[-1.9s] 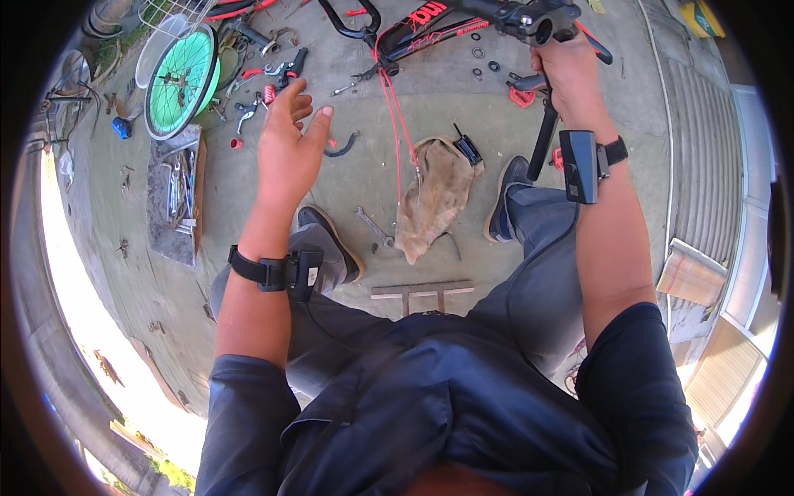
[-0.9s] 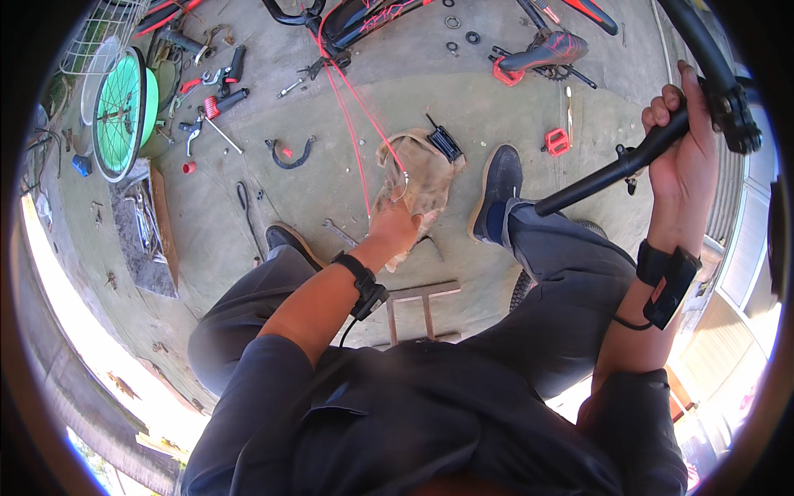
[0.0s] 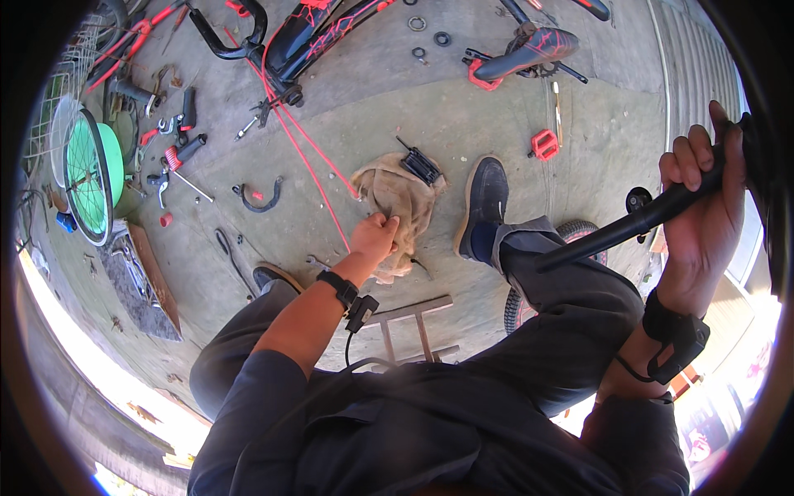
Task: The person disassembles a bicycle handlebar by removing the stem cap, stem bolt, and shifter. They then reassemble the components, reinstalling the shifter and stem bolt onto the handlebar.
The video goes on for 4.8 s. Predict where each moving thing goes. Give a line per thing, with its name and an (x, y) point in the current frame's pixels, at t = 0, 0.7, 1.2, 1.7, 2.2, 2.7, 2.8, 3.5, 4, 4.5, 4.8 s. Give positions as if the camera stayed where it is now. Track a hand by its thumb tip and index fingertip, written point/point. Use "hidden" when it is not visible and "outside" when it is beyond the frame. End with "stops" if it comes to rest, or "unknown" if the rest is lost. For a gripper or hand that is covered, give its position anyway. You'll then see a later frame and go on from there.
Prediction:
black handlebar with stem: (744, 149) (738, 153) (734, 168) (739, 167) (710, 104) (355, 290) (329, 299) (268, 331) (315, 282) (324, 275) (324, 279)
black folding hex key multi-tool: (421, 167) (434, 175) (424, 174) (432, 156) (366, 155) (285, 370) (279, 365) (279, 378) (281, 387) stops
tan cloth rag: (395, 208) (393, 232) stops
left hand: (399, 220)/(391, 233) (419, 177)/(429, 160) (403, 181)/(413, 167) (420, 166)/(419, 148) (347, 162)/(360, 138) (260, 361)/(284, 311) (259, 357)/(283, 306) (233, 349)/(286, 316) (243, 408)/(288, 326) (256, 435)/(292, 320) (272, 428)/(278, 303)
right hand: (733, 144)/(704, 102) (730, 154)/(700, 115) (726, 171)/(697, 135) (718, 160)/(690, 124) (660, 107)/(625, 81) (306, 353)/(264, 258) (294, 359)/(250, 265) (261, 372)/(262, 345) (277, 339)/(259, 287) (282, 341)/(249, 265) (280, 343)/(269, 297)

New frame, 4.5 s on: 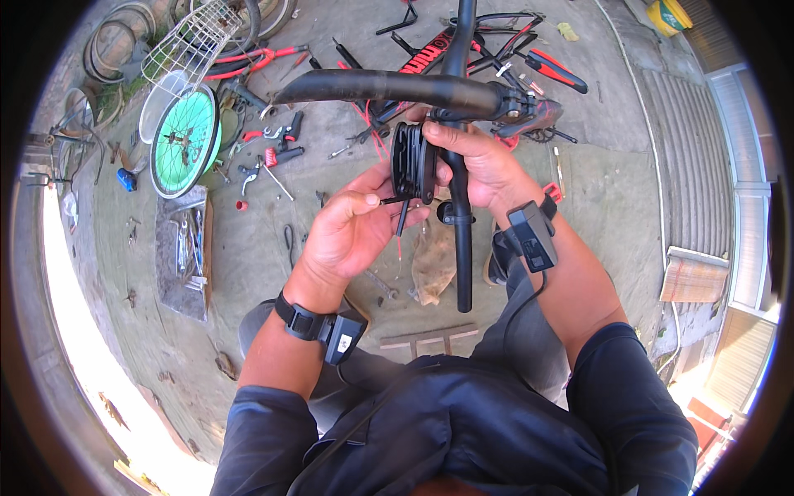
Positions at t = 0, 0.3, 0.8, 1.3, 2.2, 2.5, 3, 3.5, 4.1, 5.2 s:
black handlebar with stem: (452, 102) (452, 101) (460, 95) (438, 107) (478, 100) (483, 90) (486, 90) (450, 108) (424, 114) (419, 121)
black folding hex key multi-tool: (413, 161) (411, 163) (417, 155) (406, 180) (266, 158) (261, 151) (302, 162) (338, 160) (353, 166) (382, 178)
left hand: (373, 195)/(414, 156) (383, 200)/(405, 155) (379, 195)/(382, 187) (379, 173)/(388, 177) (280, 158)/(283, 149) (269, 164)/(274, 143) (347, 179)/(310, 142) (370, 169)/(363, 149) (385, 182)/(376, 165) (393, 191)/(378, 157)
right hand: (430, 122)/(411, 118) (425, 129)/(416, 130) (431, 122)/(426, 126) (411, 149)/(409, 142) (449, 117)/(451, 100) (461, 108)/(462, 104) (465, 105)/(462, 111) (427, 122)/(424, 126) (408, 144)/(409, 130) (411, 153)/(417, 120)

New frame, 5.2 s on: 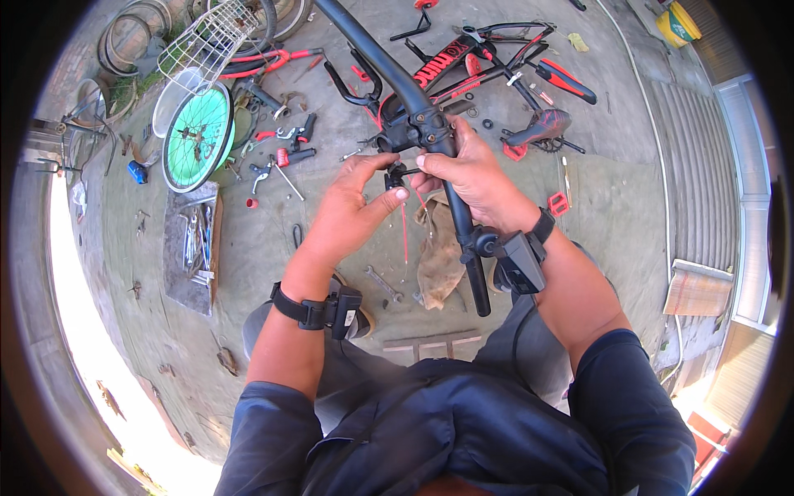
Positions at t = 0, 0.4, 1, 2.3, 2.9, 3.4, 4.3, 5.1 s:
black handlebar with stem: (431, 126) (432, 128) (436, 125) (415, 144) (417, 136) (414, 140) (434, 123) (456, 112)
black folding hex key multi-tool: (393, 180) (397, 216) (385, 229) (385, 224) (400, 231) (391, 237) (402, 207) (358, 183)
left hand: (403, 193)/(389, 160) (394, 180)/(400, 184) (379, 182)/(382, 179) (374, 178)/(377, 172) (385, 174)/(406, 186) (374, 165)/(406, 192) (435, 219)/(410, 200) (380, 194)/(344, 162)
right hand: (422, 156)/(428, 125) (420, 158)/(428, 127) (420, 152)/(432, 123) (407, 176)/(414, 153) (409, 167)/(420, 139) (405, 171)/(417, 139) (422, 151)/(433, 130) (458, 119)/(447, 118)

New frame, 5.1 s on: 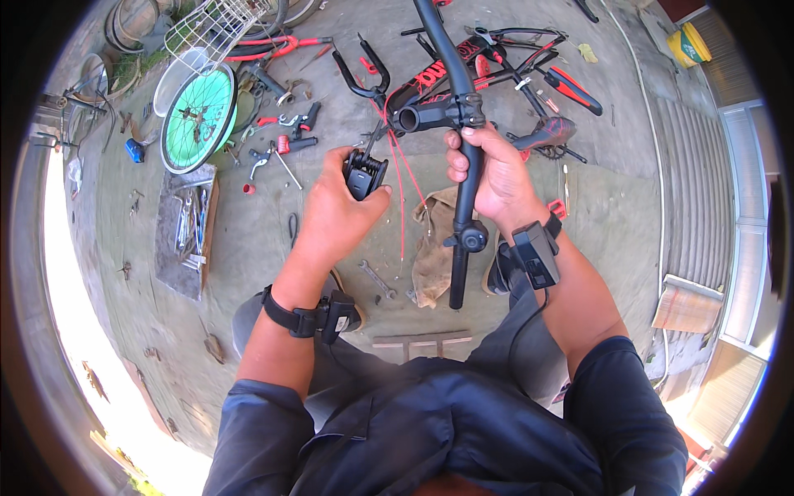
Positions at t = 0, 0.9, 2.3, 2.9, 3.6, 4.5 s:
black handlebar with stem: (469, 112) (478, 106) (488, 148) (478, 171) (469, 184) (469, 188)
black folding hex key multi-tool: (363, 175) (372, 176) (293, 167) (362, 194) (376, 203) (377, 218)
left hand: (385, 188)/(351, 152) (389, 190)/(361, 151) (306, 182)/(286, 151) (368, 207)/(359, 181) (386, 212)/(376, 183) (379, 183)/(389, 196)
right hand: (471, 119)/(460, 117) (502, 101)/(462, 109) (497, 161)/(476, 125) (494, 177)/(464, 150) (484, 188)/(451, 164) (480, 192)/(451, 169)

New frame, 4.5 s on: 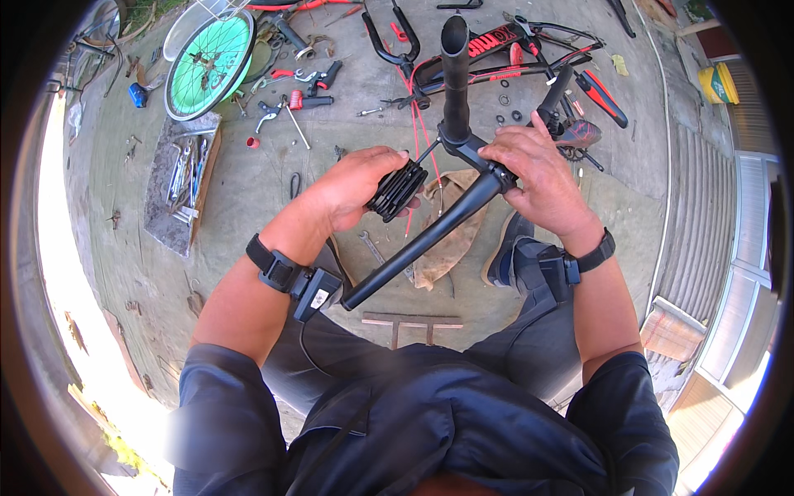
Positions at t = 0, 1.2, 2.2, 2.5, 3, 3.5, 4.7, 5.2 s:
black handlebar with stem: (501, 176) (502, 179) (506, 175) (505, 175) (507, 176) (512, 176) (518, 171) (533, 141)
black folding hex key multi-tool: (397, 191) (395, 178) (395, 183) (395, 188) (390, 186) (386, 185) (397, 182) (384, 164)
left hand: (405, 154)/(413, 170) (419, 167)/(408, 168) (419, 171)/(401, 163) (412, 149)/(420, 171) (398, 137)/(404, 155) (410, 152)/(407, 159) (394, 137)/(419, 164) (382, 122)/(403, 148)
right hand: (510, 182)/(487, 153) (513, 182)/(488, 155) (515, 181)/(491, 151) (515, 179)/(491, 149) (512, 179)/(491, 150) (515, 180)/(495, 150) (518, 178)/(500, 142) (529, 159)/(527, 113)

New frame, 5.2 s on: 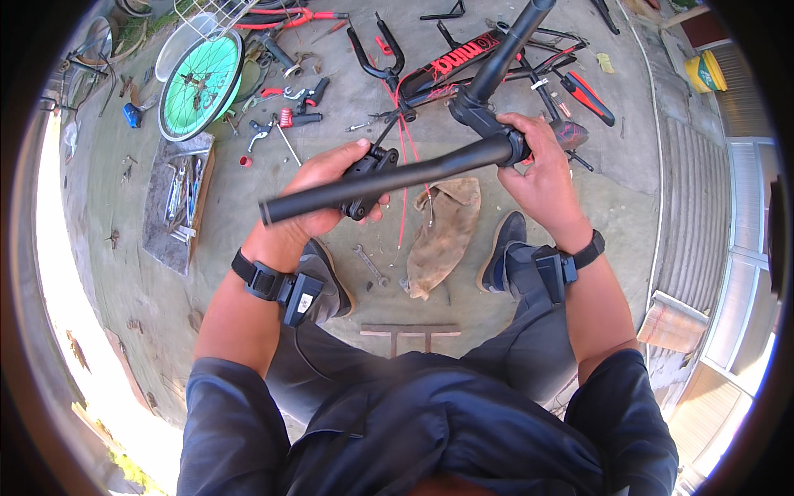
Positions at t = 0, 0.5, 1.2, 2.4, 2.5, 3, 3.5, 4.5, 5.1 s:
black handlebar with stem: (514, 148) (545, 117) (536, 132) (520, 142) (520, 143) (522, 146) (525, 136) (534, 136) (531, 139)
black folding hex key multi-tool: (368, 180) (377, 166) (407, 154) (415, 155) (419, 164) (432, 171) (427, 210) (418, 194) (431, 205)
left hand: (365, 139)/(387, 163) (381, 145)/(384, 134) (423, 164)/(420, 133) (435, 159)/(423, 141) (432, 151)/(426, 140) (461, 185)/(433, 156) (439, 195)/(472, 187) (427, 182)/(437, 161) (414, 149)/(451, 173)
right hand: (511, 165)/(505, 120) (543, 120)/(535, 113) (548, 105)/(527, 119) (529, 111)/(500, 117) (529, 111)/(501, 118) (531, 113)/(504, 126) (541, 125)/(502, 126) (554, 124)/(508, 121) (554, 120)/(508, 129)

